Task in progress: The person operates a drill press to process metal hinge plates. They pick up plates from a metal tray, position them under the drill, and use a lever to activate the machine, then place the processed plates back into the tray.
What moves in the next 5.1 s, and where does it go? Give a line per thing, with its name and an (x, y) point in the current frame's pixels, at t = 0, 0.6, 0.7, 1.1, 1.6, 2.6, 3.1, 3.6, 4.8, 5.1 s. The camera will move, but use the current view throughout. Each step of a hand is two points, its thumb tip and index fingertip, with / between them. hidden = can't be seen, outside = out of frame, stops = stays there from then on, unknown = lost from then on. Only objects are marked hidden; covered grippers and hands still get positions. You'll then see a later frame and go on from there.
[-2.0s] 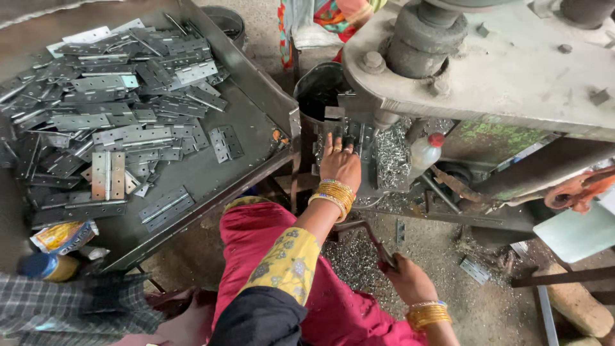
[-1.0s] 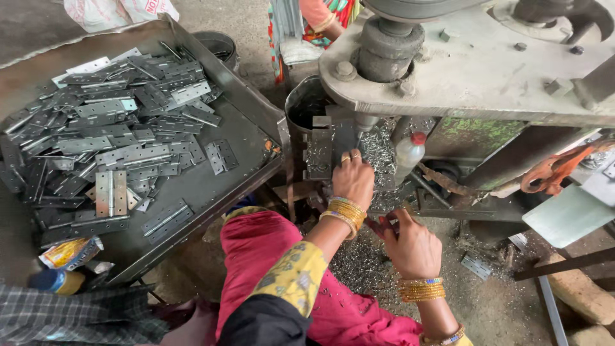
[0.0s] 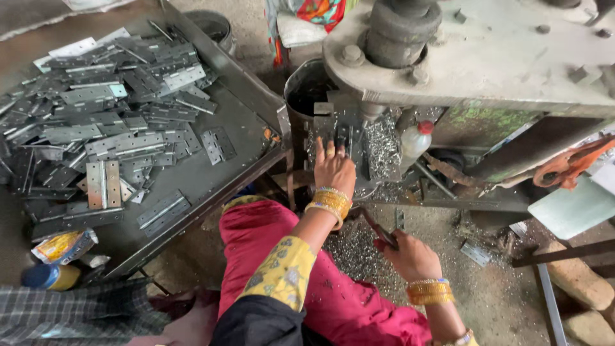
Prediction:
bent metal drill press lever: (375, 226) (375, 233) (371, 227) (374, 234) (371, 234) (376, 217) (379, 219) (373, 225) (368, 238) (370, 218)
steel hinge plate: (348, 142) (349, 145) (346, 140) (350, 141) (343, 135) (344, 128) (344, 128) (344, 128) (344, 128) hidden
steel hinge plate: (218, 146) (218, 146) (218, 146) (218, 146) (218, 146) (200, 138) (214, 167) (350, 182) (343, 144) (345, 127)
left hand: (344, 172)/(344, 172) (344, 165)/(343, 161) (344, 164)/(344, 160) (342, 166)/(344, 159) (341, 159)/(341, 155) (230, 149)/(216, 136) (224, 159)/(220, 152) (347, 197)/(347, 185) (344, 162)/(341, 154) (343, 153)/(341, 149)
right hand: (383, 251)/(392, 252) (377, 247)/(388, 250) (379, 245)/(389, 246) (372, 251)/(382, 250) (380, 259)/(387, 258) (398, 218)/(407, 211) (398, 226)/(408, 218) (388, 239)/(399, 229) (372, 258)/(381, 255) (377, 249)/(384, 249)

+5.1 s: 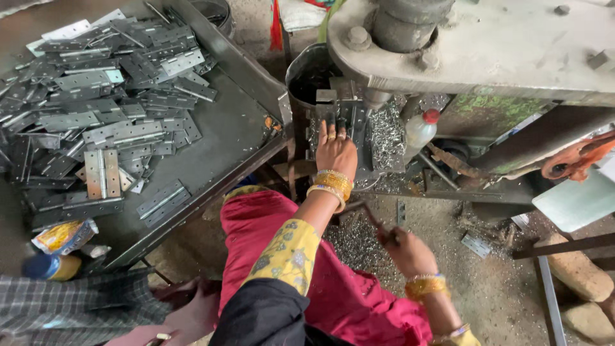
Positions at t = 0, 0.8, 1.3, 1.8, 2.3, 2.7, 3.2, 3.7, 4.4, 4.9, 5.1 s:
bent metal drill press lever: (372, 217) (376, 228) (380, 224) (373, 218) (371, 221) (371, 230) (371, 224) (369, 228) (382, 208) (375, 214) (376, 214)
steel hinge plate: (352, 125) (351, 134) (353, 152) (351, 162) (350, 155) (350, 152) (350, 132) (346, 121) stops
steel hinge plate: (163, 204) (163, 204) (163, 204) (163, 204) (163, 204) (163, 204) (163, 204) (163, 204) (170, 204) (183, 193) (183, 189)
left hand: (346, 151)/(344, 148) (351, 159)/(344, 147) (370, 164)/(368, 158) (348, 186)/(344, 179) (342, 179)/(344, 175) (341, 170)/(342, 170) (343, 163)/(342, 161) (347, 156)/(344, 150) (160, 209)/(158, 195) (178, 199)/(173, 187) (182, 195)/(177, 180)
right hand: (379, 248)/(385, 249) (387, 242)/(396, 236) (394, 217)/(402, 213) (391, 229)/(402, 219) (386, 239)/(392, 244) (381, 246)/(388, 253) (382, 252)/(390, 252) (379, 253)/(385, 250) (401, 209)/(408, 202) (394, 224)/(402, 214) (394, 227)/(402, 217)

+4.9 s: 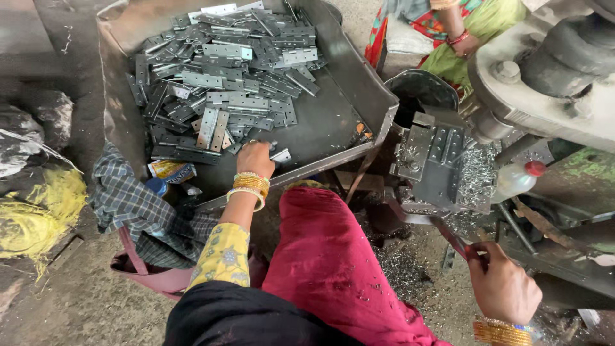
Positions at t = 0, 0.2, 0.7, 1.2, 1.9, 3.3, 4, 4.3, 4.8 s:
bent metal drill press lever: (450, 236) (450, 237) (448, 237) (439, 244) (429, 257) (426, 260) (425, 254) (455, 240) (458, 238)
steel hinge plate: (274, 157) (279, 153) (447, 172) (449, 171) (449, 165) (449, 152) (448, 144) (446, 202) (448, 173)
left hand: (268, 161)/(267, 149) (274, 157)/(274, 144) (430, 188)/(430, 179) (422, 193)/(423, 190) (429, 183)/(426, 182) (432, 171)/(431, 166) (430, 170)/(429, 162) (424, 212)/(431, 197) (435, 186)/(437, 179)
right hand: (469, 253)/(480, 247) (468, 256)/(479, 250) (460, 262)/(473, 252) (445, 266)/(456, 263) (428, 282)/(435, 283) (429, 276)/(436, 275) (431, 276)/(441, 275) (468, 247)/(482, 242) (472, 250)/(485, 247)

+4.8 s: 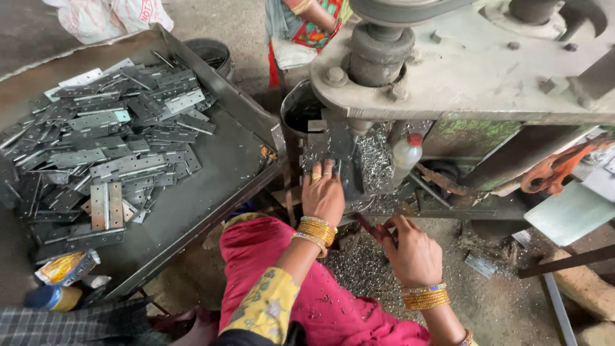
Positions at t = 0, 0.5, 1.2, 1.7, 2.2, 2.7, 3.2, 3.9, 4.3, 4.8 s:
bent metal drill press lever: (369, 227) (366, 246) (368, 241) (368, 241) (365, 235) (361, 230) (368, 233) (370, 229) stops
steel hinge plate: (340, 173) (340, 171) (340, 170) (340, 162) (337, 146) (336, 129) (332, 140) (324, 147) stops
copper-tinted hinge plate: (106, 206) (106, 206) (106, 206) (106, 206) (106, 206) (106, 206) (106, 206) (106, 206) (103, 202) (108, 257)
left hand: (339, 186)/(339, 179) (336, 189)/(337, 189) (334, 187)/(333, 183) (337, 184)/(336, 181) (334, 176)/(333, 174) (336, 161)/(334, 155) (336, 173)/(332, 159) (219, 203)/(208, 187) (125, 225)/(102, 214) (174, 215)/(169, 204)
right hand: (383, 233)/(392, 226) (373, 260)/(383, 259) (377, 257)/(385, 261) (376, 262)/(385, 266) (376, 264)/(385, 264) (372, 254)/(381, 254) (380, 255)/(391, 257) (399, 247)/(400, 239) (406, 234)/(407, 233) (398, 233)/(401, 236)

